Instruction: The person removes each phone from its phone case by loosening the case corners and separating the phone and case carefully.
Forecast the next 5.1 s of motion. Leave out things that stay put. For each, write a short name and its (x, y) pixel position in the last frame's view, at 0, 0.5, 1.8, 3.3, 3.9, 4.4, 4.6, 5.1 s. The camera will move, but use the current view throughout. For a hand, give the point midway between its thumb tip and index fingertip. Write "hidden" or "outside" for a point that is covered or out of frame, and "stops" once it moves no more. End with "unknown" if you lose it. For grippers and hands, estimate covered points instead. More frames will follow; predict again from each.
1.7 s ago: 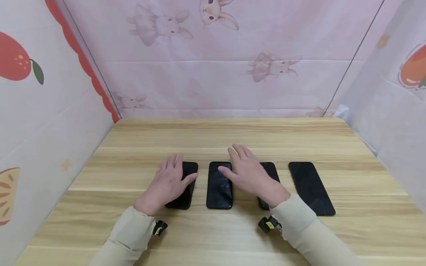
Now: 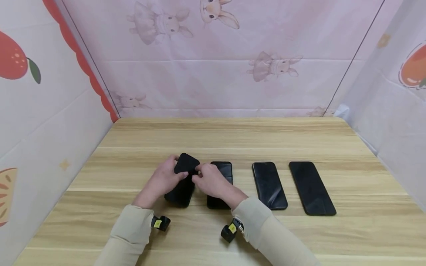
pink-edged smartphone: (182, 180) (186, 171) (219, 168) (212, 150) (213, 149) (216, 151) stops
black phone case: (182, 180) (186, 171) (219, 168) (212, 150) (213, 149) (216, 151) stops
left hand: (181, 166) (183, 155) (218, 151) (201, 136) (207, 140) (209, 142) stops
right hand: (191, 172) (198, 158) (233, 149) (218, 164) (220, 162) (216, 169) (217, 178) (220, 179)

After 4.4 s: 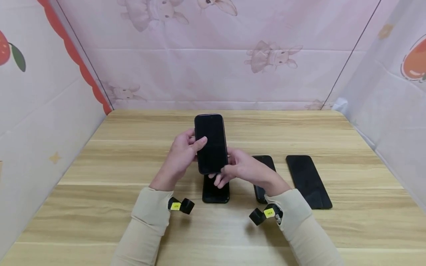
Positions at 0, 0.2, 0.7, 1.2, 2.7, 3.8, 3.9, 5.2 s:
pink-edged smartphone: (211, 144) (212, 146) (212, 146) (211, 145) (207, 139) (211, 141) (213, 140) (217, 134)
black phone case: (211, 144) (212, 146) (212, 146) (213, 145) (209, 140) (206, 143) (202, 141) (185, 149)
left hand: (204, 135) (205, 135) (205, 137) (206, 137) (201, 134) (202, 135) (202, 136) (175, 143)
right hand: (211, 163) (212, 173) (215, 173) (216, 173) (218, 149) (217, 149) (217, 148) (220, 141)

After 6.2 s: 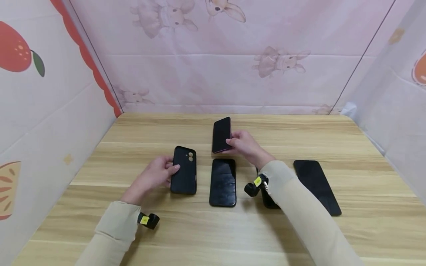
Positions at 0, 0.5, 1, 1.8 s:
black phone case: (184, 170) (185, 176) stops
left hand: (177, 163) (176, 171) (173, 168) (185, 160)

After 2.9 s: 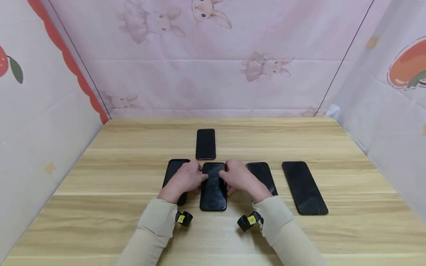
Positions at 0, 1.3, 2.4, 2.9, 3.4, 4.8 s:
black smartphone: (214, 186) (220, 172) (223, 169) (221, 167) (213, 159) (207, 150)
black phone case: (214, 186) (220, 172) (223, 169) (221, 167) (213, 159) (208, 150)
left hand: (203, 177) (214, 157) (219, 161) (216, 160) (209, 151) (201, 147)
right hand: (218, 173) (230, 149) (235, 144) (233, 143) (217, 153) (214, 165)

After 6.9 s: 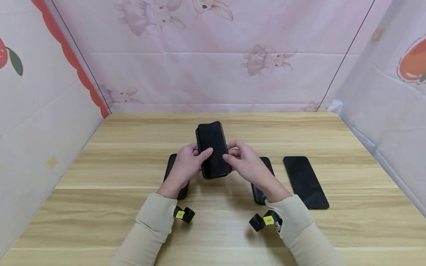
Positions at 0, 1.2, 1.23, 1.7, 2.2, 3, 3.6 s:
black smartphone: (215, 150) (227, 142) (227, 141) (232, 137) (233, 138) stops
black phone case: (212, 152) (209, 161) (209, 161) (211, 169) (213, 176) stops
left hand: (207, 150) (203, 157) (203, 158) (203, 167) (206, 170) stops
right hand: (221, 152) (233, 143) (234, 143) (238, 139) (237, 139) (238, 142) (240, 141)

